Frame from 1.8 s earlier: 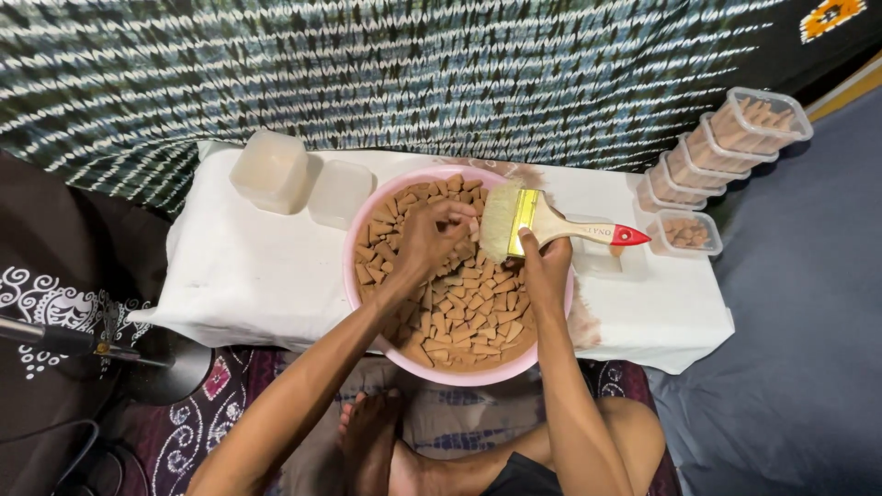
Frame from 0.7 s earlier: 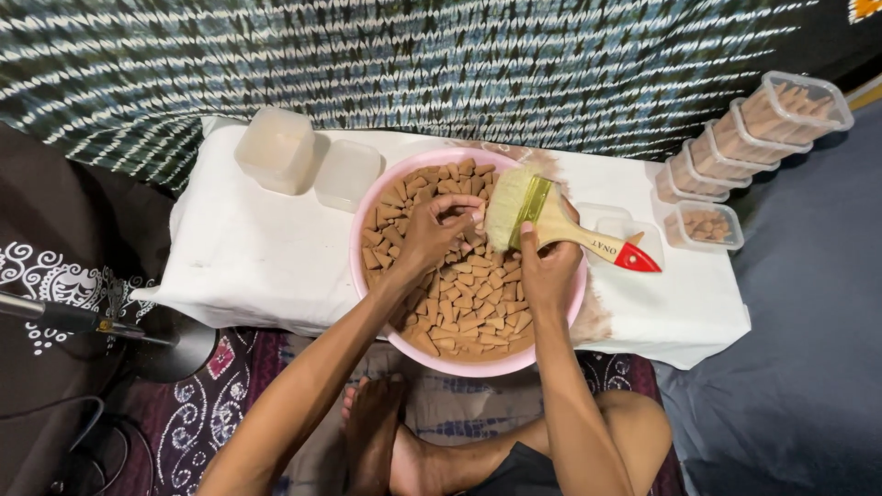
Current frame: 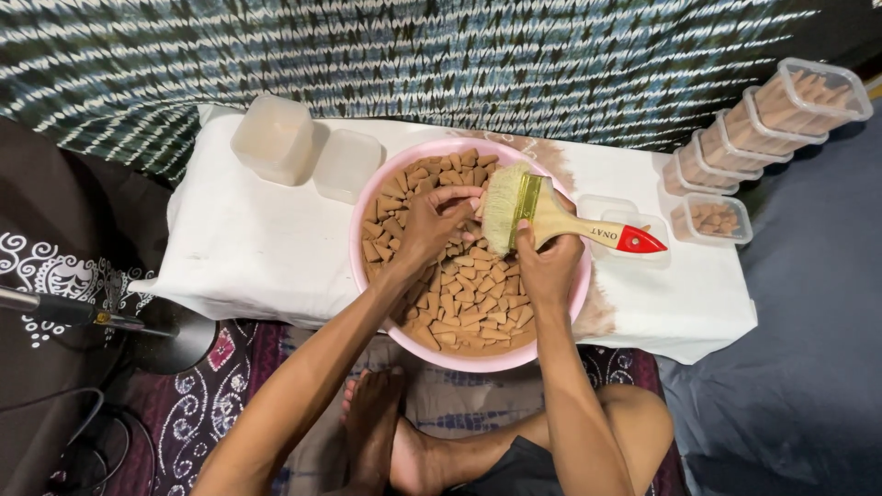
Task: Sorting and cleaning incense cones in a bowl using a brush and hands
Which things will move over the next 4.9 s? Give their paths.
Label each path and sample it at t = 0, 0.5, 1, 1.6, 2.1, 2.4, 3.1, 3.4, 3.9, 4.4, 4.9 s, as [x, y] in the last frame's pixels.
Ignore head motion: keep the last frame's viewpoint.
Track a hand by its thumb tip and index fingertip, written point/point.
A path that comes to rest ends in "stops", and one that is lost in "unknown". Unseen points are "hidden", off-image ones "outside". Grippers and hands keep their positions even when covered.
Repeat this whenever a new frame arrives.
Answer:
wide paintbrush with red-tipped wooden handle: [550, 218] [566, 213] [575, 213] [573, 215] [567, 212] [551, 217] [539, 218] [542, 218] [560, 215] stops
brown incense cone: [477, 205] [480, 203] hidden hidden hidden [485, 190] stops
left hand: [477, 207]/[479, 193] [485, 205]/[485, 190] [483, 206]/[490, 183] [502, 204]/[511, 153] [488, 210]/[490, 151] [490, 188]/[474, 188] [457, 155]/[483, 193] [463, 163]/[459, 190] [485, 186]/[477, 174] [490, 184]/[491, 161] [489, 192]/[492, 175]
right hand: [527, 225]/[548, 198] [538, 220]/[557, 210] [546, 226]/[564, 204] [548, 213]/[567, 192] [540, 217]/[557, 195] [520, 222]/[529, 203] [509, 229]/[518, 211] [516, 235]/[523, 218] [531, 227]/[560, 202] [539, 215]/[565, 186] [536, 218]/[564, 194]

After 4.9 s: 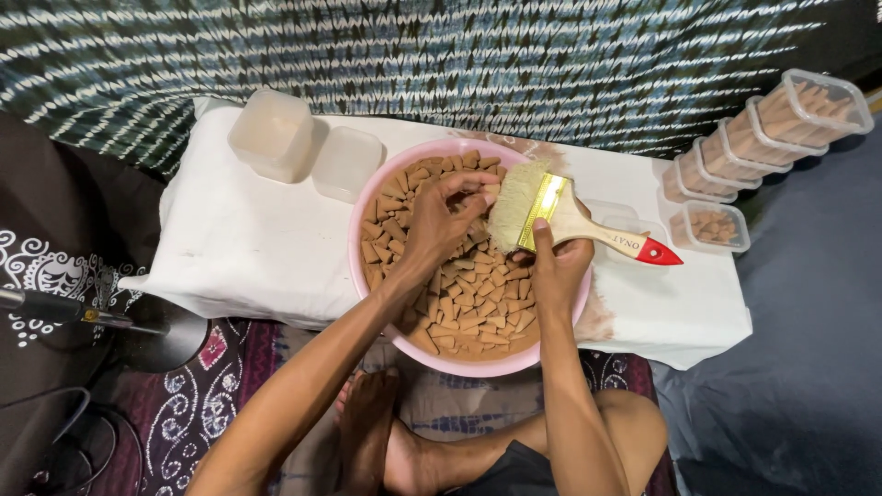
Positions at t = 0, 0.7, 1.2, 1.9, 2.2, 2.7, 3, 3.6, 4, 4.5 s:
brown incense cone: [492, 190] [497, 199] [495, 206] [489, 190] [497, 201] [499, 201] [499, 200] [500, 212] [496, 204] [499, 204]
left hand: [493, 196]/[496, 179] [488, 203]/[495, 188] [490, 206]/[493, 194] [489, 193]/[487, 172] [491, 209]/[493, 194] [493, 202]/[505, 190] [491, 197]/[499, 187] [501, 218]/[503, 205] [492, 205]/[498, 195] [497, 208]/[500, 196]
right hand: [539, 224]/[568, 200] [549, 217]/[578, 191] [553, 220]/[586, 194] [539, 230]/[568, 206] [551, 219]/[579, 194] [555, 224]/[580, 198] [549, 220]/[574, 194] [552, 221]/[578, 197] [552, 221]/[574, 195] [562, 218]/[587, 197]

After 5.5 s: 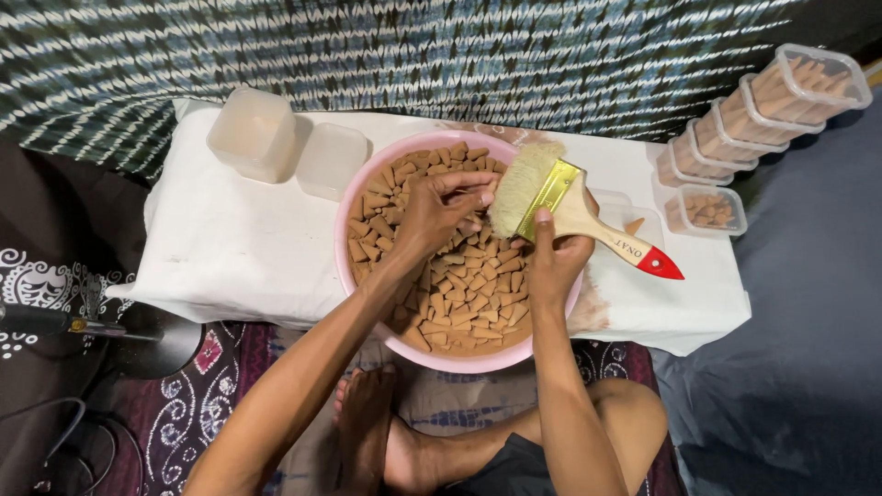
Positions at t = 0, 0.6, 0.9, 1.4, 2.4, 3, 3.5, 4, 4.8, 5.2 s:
wide paintbrush with red-tipped wooden handle: [571, 211] [606, 203] [706, 202] [706, 210] [723, 222] [721, 212] [738, 220] [744, 231] [711, 214] [710, 218]
brown incense cone: [491, 192] [510, 194] [572, 205] hidden hidden [612, 233] stops
left hand: [496, 199]/[494, 177] [511, 199]/[507, 180] [569, 209]/[579, 199] [613, 228]/[613, 222] [625, 235]/[626, 224] [562, 171]/[566, 167] [472, 193]/[474, 191] [574, 218]/[586, 215] [617, 230]/[615, 240] [624, 227]/[620, 234]
right hand: [547, 208]/[577, 184] [585, 200]/[610, 182] [681, 193]/[706, 182] [697, 209]/[710, 196] [722, 225]/[719, 215] [708, 210]/[727, 194] [739, 222]/[728, 217] [737, 221]/[734, 225] [702, 201]/[714, 193] [705, 209]/[709, 204]

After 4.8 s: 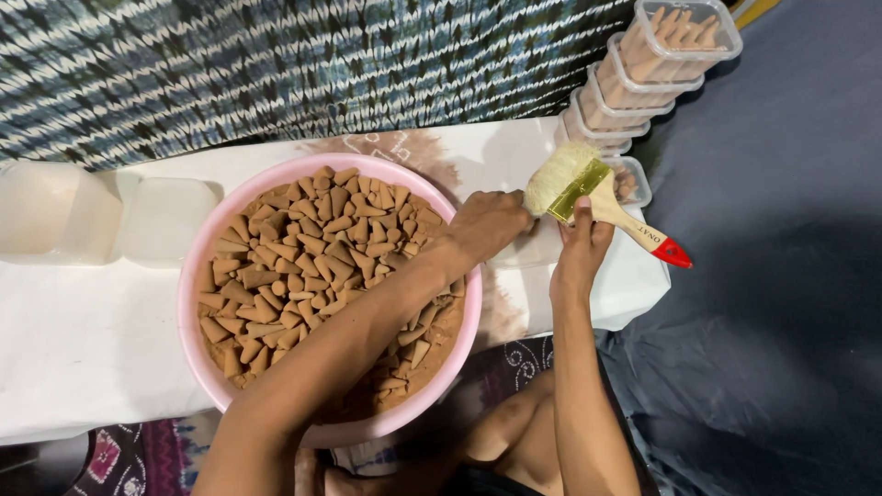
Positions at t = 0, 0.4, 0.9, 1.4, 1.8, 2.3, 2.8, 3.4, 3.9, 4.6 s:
wide paintbrush with red-tipped wooden handle: [599, 201] [603, 202] [610, 210] [611, 212] [629, 210] [508, 205] [425, 218] [379, 237] [394, 249] [379, 274]
brown incense cone: hidden hidden hidden hidden hidden hidden [295, 256] [272, 267] [296, 266] [299, 268]
left hand: [511, 232]/[513, 242] [519, 227]/[517, 234] [522, 230]/[523, 235] [517, 244]/[516, 238] [511, 234]/[507, 226] [365, 221]/[371, 217] [297, 270]/[300, 243] [271, 273]/[276, 250] [294, 275]/[297, 253] [298, 279]/[298, 254]
right hand: [586, 190]/[601, 175] [595, 195]/[602, 185] [607, 205]/[609, 201] [607, 205]/[607, 199] [620, 213]/[623, 205] [487, 205]/[499, 189] [400, 249]/[427, 229] [342, 251]/[378, 214] [366, 268]/[389, 234] [346, 280]/[368, 245]

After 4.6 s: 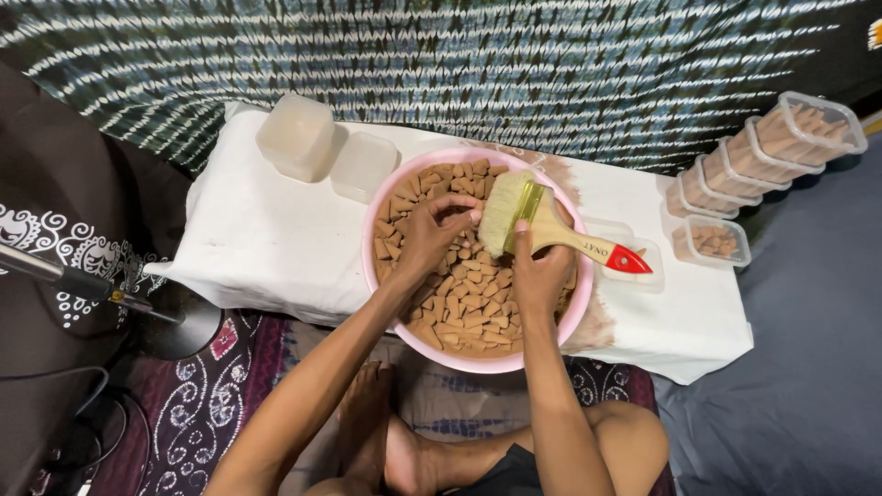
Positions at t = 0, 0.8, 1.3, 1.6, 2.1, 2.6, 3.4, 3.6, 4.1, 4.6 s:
left hand: [480, 216]/[477, 202] [472, 210]/[473, 198] [471, 209]/[470, 196] [475, 215]/[475, 184] [465, 218]/[466, 164] [468, 221]/[458, 163] [462, 220]/[466, 173] [468, 216]/[474, 176] [479, 214]/[481, 191] [484, 220]/[482, 198]
right hand: [522, 223]/[543, 204] [514, 229]/[534, 215] [515, 228]/[529, 217] [526, 230]/[539, 219] [512, 226]/[530, 209] [519, 225]/[534, 212] [519, 227]/[531, 223] [519, 228]/[528, 226] [525, 226]/[545, 213] [530, 223]/[552, 207]

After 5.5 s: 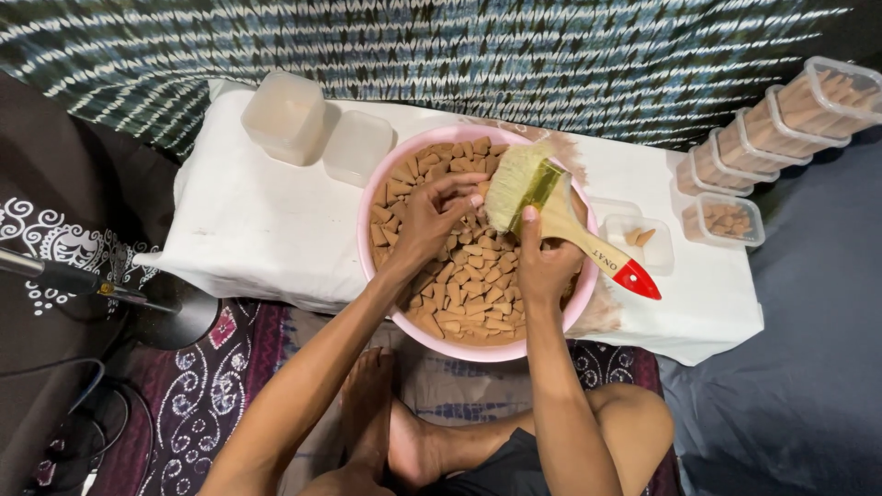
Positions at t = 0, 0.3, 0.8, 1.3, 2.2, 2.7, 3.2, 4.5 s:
wide paintbrush with red-tipped wooden handle: [558, 215] [537, 215] [538, 217] [541, 218] [546, 215] [540, 214] [539, 218] [549, 216]
right hand: [528, 208]/[552, 192] [509, 212]/[533, 190] [510, 213]/[533, 196] [513, 211]/[540, 190] [519, 211]/[541, 196] [512, 211]/[539, 191] [509, 216]/[533, 197] [523, 210]/[542, 195]

